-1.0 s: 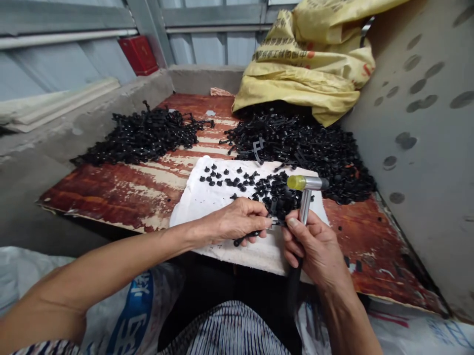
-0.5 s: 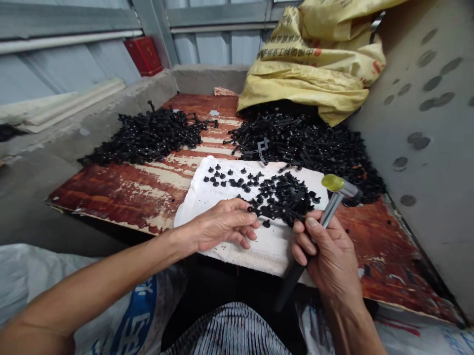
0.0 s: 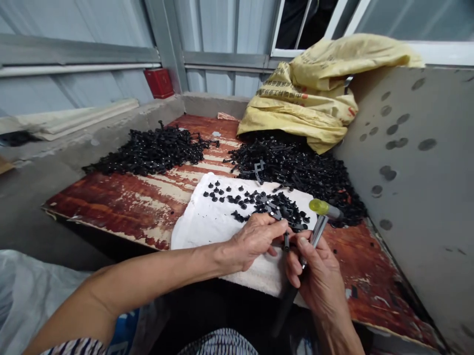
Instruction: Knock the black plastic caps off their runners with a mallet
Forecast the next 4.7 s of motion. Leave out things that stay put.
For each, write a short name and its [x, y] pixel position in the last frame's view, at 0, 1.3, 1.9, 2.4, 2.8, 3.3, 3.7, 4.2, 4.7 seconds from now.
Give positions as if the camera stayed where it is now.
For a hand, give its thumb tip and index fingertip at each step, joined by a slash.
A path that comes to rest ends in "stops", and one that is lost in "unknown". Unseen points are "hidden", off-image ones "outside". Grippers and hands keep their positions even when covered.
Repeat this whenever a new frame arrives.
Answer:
yellow-tipped mallet: [313, 242] [301, 238] [300, 238] [299, 237] [299, 238] [297, 237] [298, 238] [292, 238] [241, 211]
black plastic runner: [285, 235] [224, 223] [221, 222] [216, 220] [199, 226] stops
left hand: [292, 220]/[291, 235] [243, 212]/[232, 219] [231, 217]/[218, 226] [228, 216]/[218, 225] [213, 215]/[204, 225] [215, 217]/[203, 225] [213, 218]/[204, 225] stops
right hand: [299, 237]/[299, 239] [290, 236]/[288, 235] [291, 236]/[287, 235] [290, 236]/[287, 234] [288, 237]/[287, 235] [285, 238]/[286, 236] [285, 238]/[287, 236] [283, 239]/[278, 233] [242, 226]/[226, 195]

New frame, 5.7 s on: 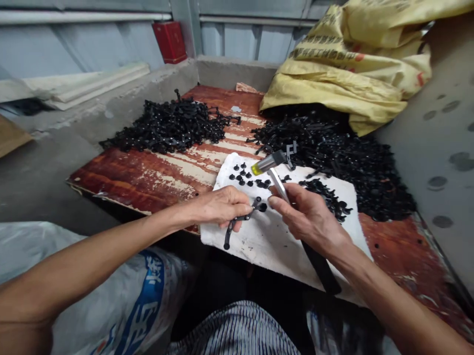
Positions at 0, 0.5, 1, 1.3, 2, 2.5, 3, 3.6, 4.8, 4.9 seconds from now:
yellow-tipped mallet: [286, 200] [297, 202] [317, 222] [321, 227] [321, 228] hidden hidden [299, 217] [319, 227] [319, 227]
black plastic runner: [241, 216] [252, 207] [248, 204] [250, 203] [249, 204] [250, 202] [248, 203] [247, 205] [256, 219] [256, 219]
left hand: [252, 209]/[240, 224] [263, 201]/[254, 203] [258, 199]/[254, 202] [259, 199]/[255, 201] [259, 199]/[255, 200] [259, 197]/[251, 196] [258, 198]/[252, 197] [251, 196]/[247, 201] [263, 207]/[258, 216] [263, 207]/[257, 215]
right hand: [269, 200]/[270, 201] [277, 196]/[286, 202] [301, 217]/[302, 226] [308, 226]/[309, 233] [308, 226]/[308, 232] unknown

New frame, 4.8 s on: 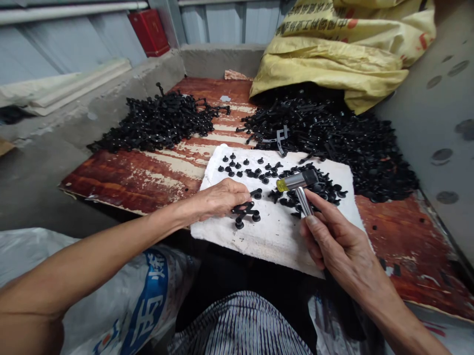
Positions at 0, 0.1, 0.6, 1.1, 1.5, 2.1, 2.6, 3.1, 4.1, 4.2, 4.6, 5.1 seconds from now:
yellow-tipped mallet: [307, 213] [307, 213] [299, 205] [325, 193] [305, 194] [296, 199] [284, 201] [293, 204] [313, 212] [319, 212] [299, 222] [337, 235]
black plastic runner: [243, 210] [243, 210] [242, 209] [241, 209] [241, 210] [241, 210] [240, 210] [240, 209] [266, 205] [273, 200] [258, 217] [255, 221]
left hand: [251, 198]/[243, 207] [250, 198]/[243, 207] [248, 199]/[239, 206] [247, 199]/[238, 206] [245, 196]/[237, 206] [241, 199]/[238, 202] [244, 197]/[237, 203] [244, 198]/[235, 205] [242, 178]/[238, 190] [242, 183]/[241, 198] [266, 205]/[263, 212] [265, 214]/[256, 213]
right hand: [307, 216]/[300, 191] [307, 217]/[301, 191] [299, 215]/[287, 181] [311, 211]/[307, 161] [307, 205]/[292, 166] [297, 210]/[282, 177] [301, 218]/[279, 184] unknown

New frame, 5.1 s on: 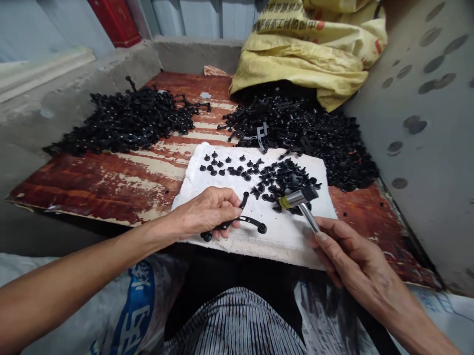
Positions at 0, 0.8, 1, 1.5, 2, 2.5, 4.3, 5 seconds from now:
yellow-tipped mallet: [313, 226] [314, 225] [316, 228] [322, 231] [337, 239] [336, 239] hidden [345, 220]
black plastic runner: [237, 219] [255, 227] [254, 228] [253, 225] [274, 227] [276, 225] [275, 221] [263, 206]
left hand: [247, 212]/[238, 211] [271, 221]/[260, 224] [267, 221]/[258, 224] [269, 220]/[257, 222] [286, 220]/[277, 225] [290, 219]/[280, 224] [279, 221]/[268, 228] [263, 197]/[253, 204]
right hand: [315, 232]/[305, 228] [317, 234]/[305, 229] [316, 234]/[305, 230] [322, 238]/[312, 233] [335, 244]/[324, 240] [333, 242]/[319, 232] unknown

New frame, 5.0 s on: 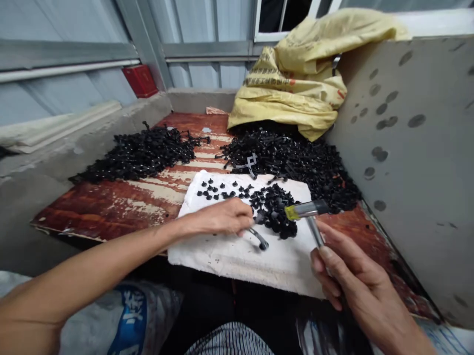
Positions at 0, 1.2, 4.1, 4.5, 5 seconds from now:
yellow-tipped mallet: [318, 242] [320, 236] [254, 213] [224, 190] [215, 196]
black plastic runner: hidden [236, 143] [195, 209] stops
left hand: [249, 220]/[240, 227] [241, 150]/[242, 152] [202, 203]/[192, 209] stops
right hand: [317, 248]/[308, 224] [313, 233]/[313, 220] [256, 226]/[247, 200] [226, 199]/[214, 176] [225, 201]/[212, 186]

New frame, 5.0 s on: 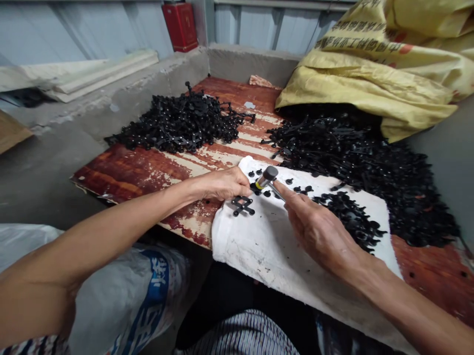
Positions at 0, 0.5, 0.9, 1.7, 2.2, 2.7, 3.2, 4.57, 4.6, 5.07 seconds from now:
yellow-tipped mallet: [281, 197] [283, 197] [291, 208] [316, 234] [315, 233] [316, 234] [317, 234] [312, 237] stops
black plastic runner: [241, 202] [242, 203] [232, 200] [253, 197] stops
left hand: [248, 196]/[241, 203] [248, 197]/[242, 204] [241, 195]/[230, 197] [256, 198]/[253, 193] stops
right hand: [299, 208]/[277, 182] [300, 210]/[278, 180] [301, 220]/[282, 191] [317, 242]/[305, 213] [318, 241]/[306, 213] [317, 241]/[304, 213] [320, 242]/[307, 214] [314, 248]/[298, 218] stops

